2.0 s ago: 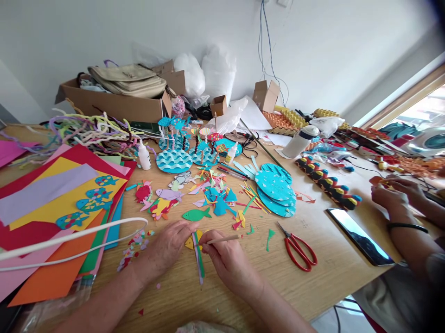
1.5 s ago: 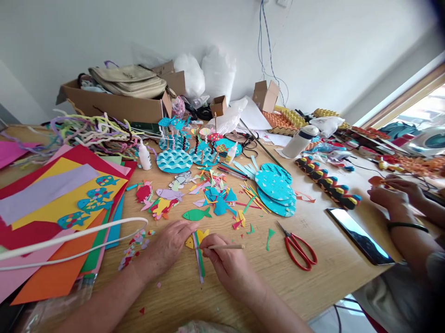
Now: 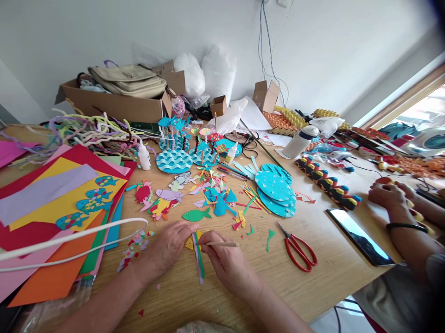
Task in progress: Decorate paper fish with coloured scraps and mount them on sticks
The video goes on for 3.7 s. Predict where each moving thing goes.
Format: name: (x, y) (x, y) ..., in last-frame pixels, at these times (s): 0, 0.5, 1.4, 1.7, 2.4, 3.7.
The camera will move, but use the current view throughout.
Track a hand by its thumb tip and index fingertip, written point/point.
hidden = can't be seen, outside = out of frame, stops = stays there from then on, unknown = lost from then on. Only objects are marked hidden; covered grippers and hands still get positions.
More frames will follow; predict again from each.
wooden skewer: (221, 244) (221, 239) (222, 247) (224, 239) (225, 248) (280, 251)
right hand: (206, 246)/(200, 250) (204, 240)/(198, 245) (205, 244)/(198, 249) (205, 239)/(199, 243) (208, 247)/(200, 251) (268, 235)/(265, 244)

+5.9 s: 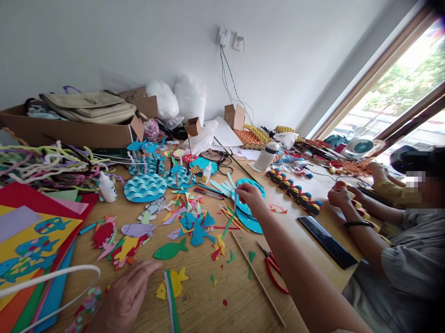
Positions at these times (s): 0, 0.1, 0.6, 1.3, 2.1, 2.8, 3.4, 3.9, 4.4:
lilac paper strip: (235, 201) (237, 200) (183, 270) (180, 276) (181, 281) (181, 279) (189, 303) (184, 321) (180, 304)
left hand: (148, 278)/(162, 267) (152, 277)/(164, 266) (184, 253)/(190, 261) (183, 255)/(179, 262) (180, 263)/(175, 269) (179, 271)/(178, 272) (179, 268)/(170, 276) (184, 274)/(177, 281) (175, 272)/(174, 278)
right hand: (237, 190)/(234, 192) (239, 189)/(237, 192) (191, 302)/(183, 314) (182, 282)/(186, 285) (192, 290)/(187, 292) (179, 283)/(181, 298) (207, 282)/(198, 277) (191, 311)/(178, 318) (187, 316)/(176, 320)

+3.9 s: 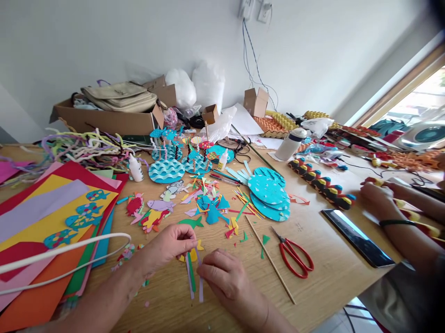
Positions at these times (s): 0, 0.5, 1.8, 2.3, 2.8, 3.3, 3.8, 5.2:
wooden skewer: (269, 258) (269, 258) (269, 258) (269, 258) (269, 258) (269, 258) (269, 258) (240, 247)
lilac paper strip: (200, 277) (197, 265) (193, 262) (194, 263) (194, 262) (193, 263) (195, 267) (195, 268)
left hand: (201, 242)/(195, 247) (193, 240)/(192, 245) (187, 236)/(188, 241) stops
right hand: (206, 270)/(195, 274) (202, 275)/(194, 277) (199, 273)/(191, 278) (199, 272)/(191, 278) (199, 273)/(191, 277) (199, 274)/(192, 281) (224, 273)/(223, 282) (205, 243)/(198, 248)

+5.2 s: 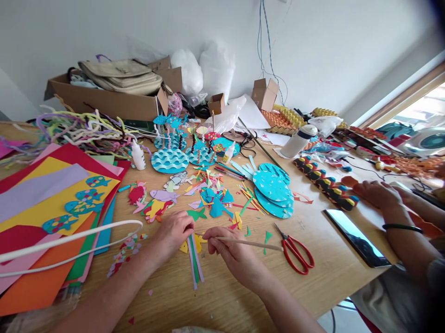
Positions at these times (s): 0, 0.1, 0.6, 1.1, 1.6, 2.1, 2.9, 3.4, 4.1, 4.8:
wooden skewer: (247, 243) (238, 236) (228, 231) (236, 256) (235, 259) (239, 266) (231, 252) (245, 268) (236, 276) (262, 288)
right hand: (211, 237)/(204, 241) (208, 235)/(200, 239) (204, 234)/(197, 240) (206, 250)/(198, 257) (205, 250)/(196, 257) (209, 261)/(200, 269) (203, 244)/(196, 251) (209, 255)/(200, 260) (205, 259)/(197, 266) (229, 261)/(218, 263)

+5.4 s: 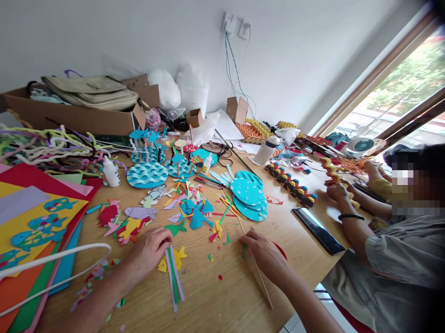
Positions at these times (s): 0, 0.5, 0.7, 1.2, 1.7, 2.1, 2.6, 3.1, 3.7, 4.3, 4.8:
green paper strip: (225, 215) (225, 215) (225, 215) (225, 215) (225, 215) (225, 215) (225, 215) (225, 215) (227, 218) (212, 225) (191, 234)
left hand: (167, 242)/(170, 246) (167, 241)/(170, 245) (168, 241)/(170, 246) (167, 241)/(171, 245) (166, 242)/(170, 246) (167, 241)/(170, 246) (168, 241)/(171, 246) (168, 241)/(170, 246) (169, 240)/(170, 246) (167, 233)/(170, 232) (196, 233)/(195, 234)
right hand: (253, 245)/(240, 248) (241, 210)/(236, 210) (238, 201)/(233, 202) (224, 200)/(226, 197) (229, 196)/(229, 199) (229, 198)/(225, 199) (234, 194)/(230, 196) (242, 186)/(238, 186) (237, 208)/(234, 210) (244, 207)/(242, 210) (198, 255)/(206, 252)

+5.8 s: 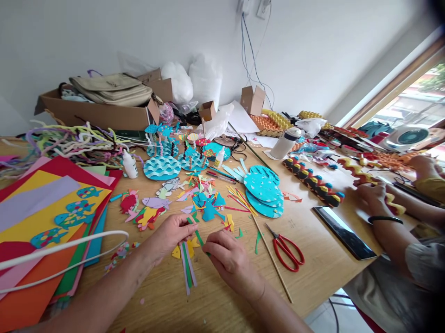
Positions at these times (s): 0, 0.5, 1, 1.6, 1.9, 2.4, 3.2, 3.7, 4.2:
green paper strip: (197, 235) (192, 247) (191, 250) (190, 252) (190, 252) (190, 252) (190, 254) (190, 254) (192, 262)
left hand: (200, 225)/(194, 233) (189, 231)/(186, 238) stops
right hand: (210, 248)/(202, 251) (203, 263)/(196, 268) (197, 268)/(192, 271) (196, 269)/(190, 271) (196, 271)/(190, 272) (196, 269)/(189, 271) (196, 269)/(190, 274) (194, 278)/(189, 276) (263, 241)/(263, 244)

